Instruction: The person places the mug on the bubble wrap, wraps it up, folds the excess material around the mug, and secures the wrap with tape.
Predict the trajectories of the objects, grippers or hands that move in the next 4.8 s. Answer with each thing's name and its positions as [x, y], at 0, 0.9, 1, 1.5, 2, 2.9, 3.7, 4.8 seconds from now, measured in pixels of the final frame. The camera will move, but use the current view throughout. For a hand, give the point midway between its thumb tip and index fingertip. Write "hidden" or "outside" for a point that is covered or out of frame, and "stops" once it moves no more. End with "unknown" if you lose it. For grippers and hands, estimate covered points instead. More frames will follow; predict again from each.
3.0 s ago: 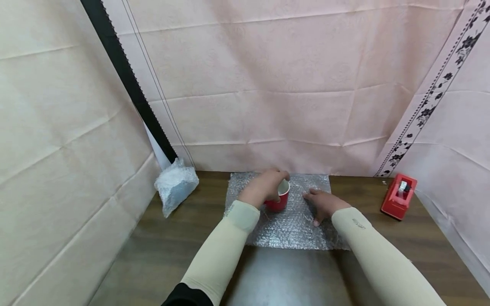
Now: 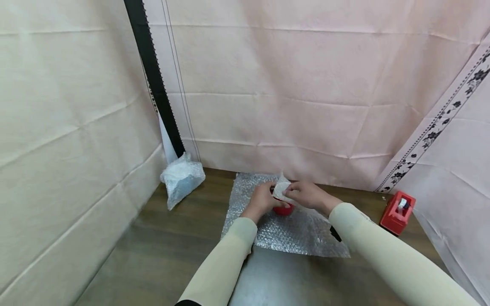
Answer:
bubble wrap sheet: [285, 221] [283, 222] [284, 222] [280, 220] [282, 219] [296, 213] [295, 211] [292, 212]
left hand: [282, 196] [276, 198] [269, 199] [227, 222] [235, 208] [278, 179] [278, 196] [277, 195]
right hand: [283, 195] [282, 193] [283, 193] [283, 192] [283, 192] [287, 192] [288, 184] [286, 186]

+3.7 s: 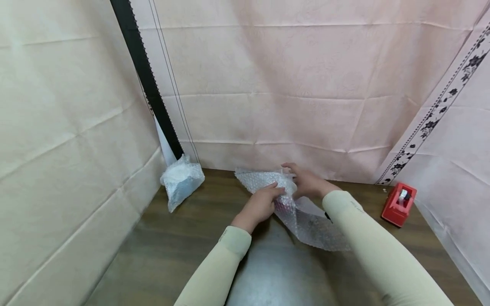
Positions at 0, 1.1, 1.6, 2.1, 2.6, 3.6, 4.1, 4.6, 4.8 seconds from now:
bubble wrap sheet: [295, 208] [292, 209] [289, 207] [283, 203] [281, 200] [295, 206] [299, 206] [294, 205] [294, 205]
left hand: [277, 194] [277, 193] [247, 177] [236, 184] [241, 186] [282, 185] [282, 188] stops
right hand: [287, 181] [285, 184] [281, 193] [280, 187] [278, 187] [280, 185] [286, 187] [288, 195] [286, 191]

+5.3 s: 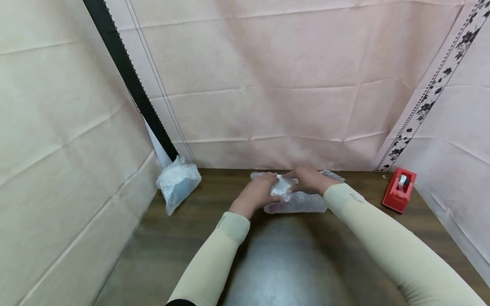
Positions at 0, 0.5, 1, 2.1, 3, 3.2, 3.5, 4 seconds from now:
bubble wrap sheet: [293, 196] [299, 194] [296, 191] [285, 194] stops
right hand: [284, 183] [330, 177] [310, 166] [275, 176] [294, 202] [287, 176] [280, 180] [283, 182]

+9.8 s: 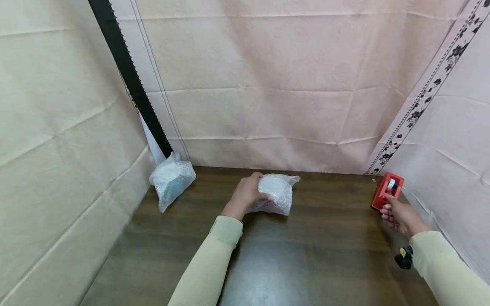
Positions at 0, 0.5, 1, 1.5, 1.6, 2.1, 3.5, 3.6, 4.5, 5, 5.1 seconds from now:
strip of clear tape: hidden hidden hidden hidden [389, 192] [388, 198] [383, 202] [382, 203] [271, 161] [268, 162] [268, 164]

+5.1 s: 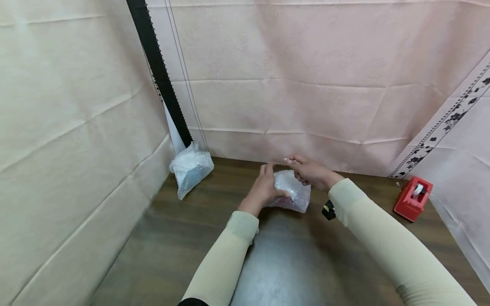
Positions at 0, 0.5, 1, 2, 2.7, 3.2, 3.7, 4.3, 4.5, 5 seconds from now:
strip of clear tape: [288, 161] [283, 166] [280, 167] [279, 172] [286, 169] [286, 167] [284, 170] [289, 172] [296, 176] [305, 186]
right hand: [283, 162] [279, 169] [280, 171] [281, 174] [284, 174] [285, 168] [284, 173] [290, 175] [295, 178] [305, 188]

